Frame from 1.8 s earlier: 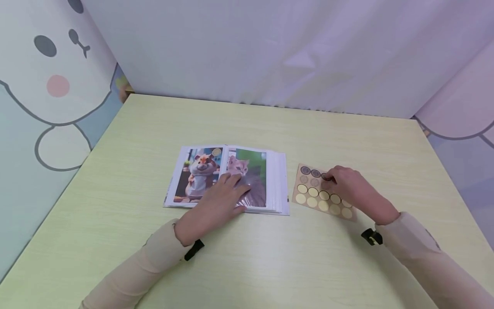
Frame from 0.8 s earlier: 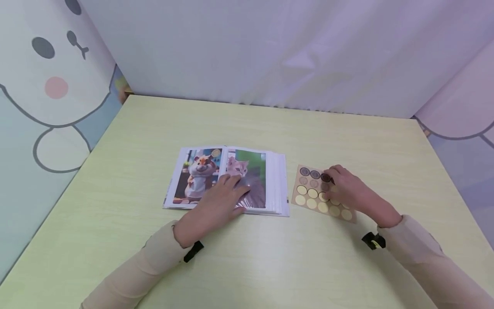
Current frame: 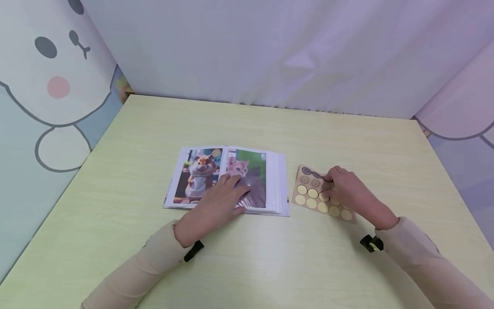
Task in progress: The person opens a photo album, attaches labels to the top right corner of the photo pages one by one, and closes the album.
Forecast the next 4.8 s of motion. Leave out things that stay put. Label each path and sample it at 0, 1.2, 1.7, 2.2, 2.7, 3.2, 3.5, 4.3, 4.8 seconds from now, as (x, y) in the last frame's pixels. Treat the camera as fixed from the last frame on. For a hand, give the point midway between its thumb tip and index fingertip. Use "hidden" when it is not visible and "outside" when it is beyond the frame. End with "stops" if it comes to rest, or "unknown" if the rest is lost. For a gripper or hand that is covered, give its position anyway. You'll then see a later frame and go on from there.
round tan sticker: hidden hidden hidden hidden hidden (335, 186) (317, 168) (263, 154) (261, 156)
right hand: (328, 189) (329, 191) (328, 192) (332, 192) (336, 198) (333, 189) (321, 170) (268, 153) (266, 154)

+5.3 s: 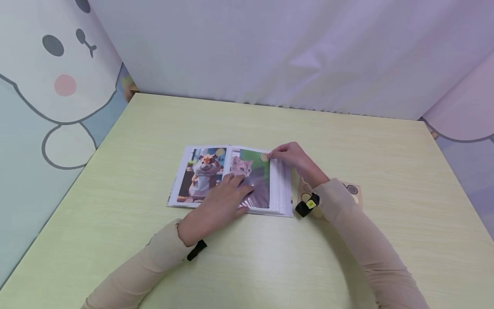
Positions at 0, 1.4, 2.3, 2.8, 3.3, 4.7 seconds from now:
round tan sticker: (264, 157) (264, 158) (264, 158) (264, 158) (264, 158) (254, 140)
left hand: (251, 202) (251, 201) (251, 202) (251, 202) (251, 201) (236, 182)
right hand: (270, 156) (270, 158) (286, 157) (277, 191) (276, 194) (273, 195)

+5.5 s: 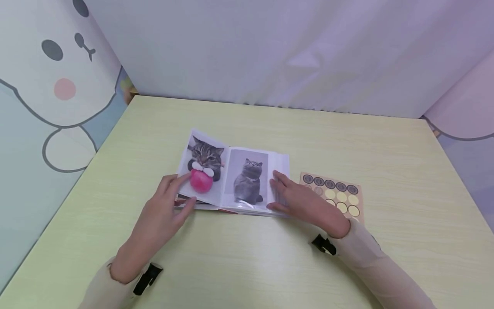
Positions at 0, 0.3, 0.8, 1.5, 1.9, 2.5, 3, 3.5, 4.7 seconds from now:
left hand: (190, 188) (185, 196) (187, 204) (230, 196) (247, 201) stops
right hand: (271, 195) (272, 196) (272, 195) (272, 195) (271, 195) (273, 194) (307, 186) (321, 189) (324, 191)

